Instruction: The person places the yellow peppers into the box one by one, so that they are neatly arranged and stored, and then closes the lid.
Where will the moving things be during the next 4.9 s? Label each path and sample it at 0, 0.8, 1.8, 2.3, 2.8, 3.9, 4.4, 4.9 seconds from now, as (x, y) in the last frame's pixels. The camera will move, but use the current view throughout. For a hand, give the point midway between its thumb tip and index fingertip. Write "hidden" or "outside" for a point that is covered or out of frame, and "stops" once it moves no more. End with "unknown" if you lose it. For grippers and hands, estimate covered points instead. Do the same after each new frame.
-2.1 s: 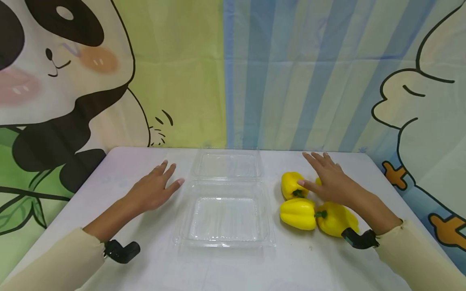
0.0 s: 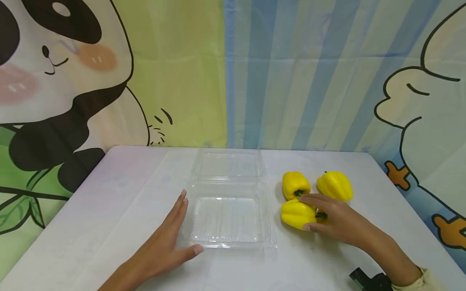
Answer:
yellow bell pepper: (299, 215) (297, 215) (293, 204) (287, 203) (274, 202) (234, 212) (220, 221) (214, 224)
right hand: (300, 216) (297, 217) (296, 207) (291, 204) (278, 205) (237, 214) (223, 221) (215, 224)

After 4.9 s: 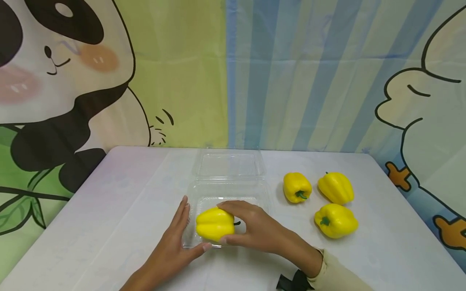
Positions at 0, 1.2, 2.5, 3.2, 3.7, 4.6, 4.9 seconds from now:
yellow bell pepper: (216, 225) (206, 225) (207, 225) (210, 222) stops
right hand: (217, 225) (206, 222) (209, 212) (214, 207) (235, 189) (266, 177) (277, 173)

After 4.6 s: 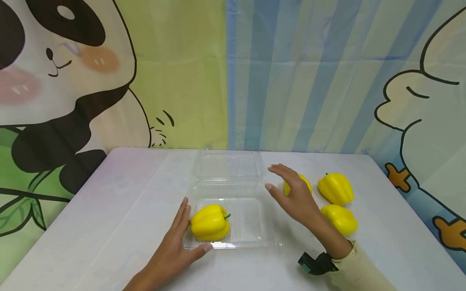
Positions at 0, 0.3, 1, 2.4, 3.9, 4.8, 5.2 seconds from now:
yellow bell pepper: (297, 186) (297, 186) (297, 186) (294, 185) (291, 185) (278, 191) (271, 198)
right hand: (267, 178) (277, 174) (286, 178) (285, 184) (288, 180) (276, 187) (270, 193)

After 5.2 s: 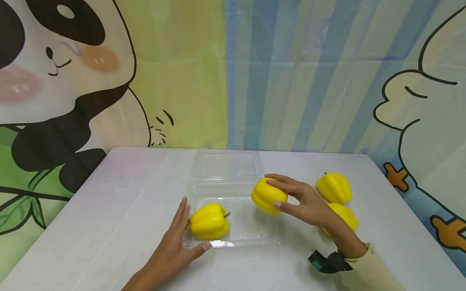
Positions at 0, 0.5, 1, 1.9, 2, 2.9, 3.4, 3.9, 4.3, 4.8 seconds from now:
yellow bell pepper: (269, 196) (257, 208) (255, 212) (245, 221) stops
right hand: (269, 192) (255, 205) (252, 211) (241, 222) (241, 223) (241, 230) (240, 229) (239, 224) (244, 217) (260, 211)

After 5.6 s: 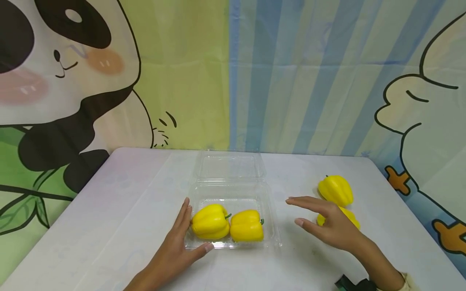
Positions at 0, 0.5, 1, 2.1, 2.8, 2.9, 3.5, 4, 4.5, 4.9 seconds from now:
right hand: (291, 211) (315, 213) (332, 214) (341, 218) (347, 213) (347, 212) (341, 215) (337, 213) (335, 216) (336, 217)

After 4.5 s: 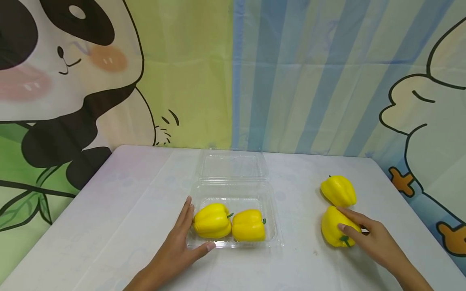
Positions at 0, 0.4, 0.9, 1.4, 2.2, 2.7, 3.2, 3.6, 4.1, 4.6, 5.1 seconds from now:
yellow bell pepper: (340, 226) (339, 227) (331, 219) (321, 217) (295, 207) (284, 196) (270, 192) (255, 186) (235, 187) (227, 188) (224, 190)
right hand: (338, 217) (339, 218) (334, 214) (324, 213) (298, 205) (287, 195) (271, 188) (254, 182) (233, 183) (223, 186) (223, 186)

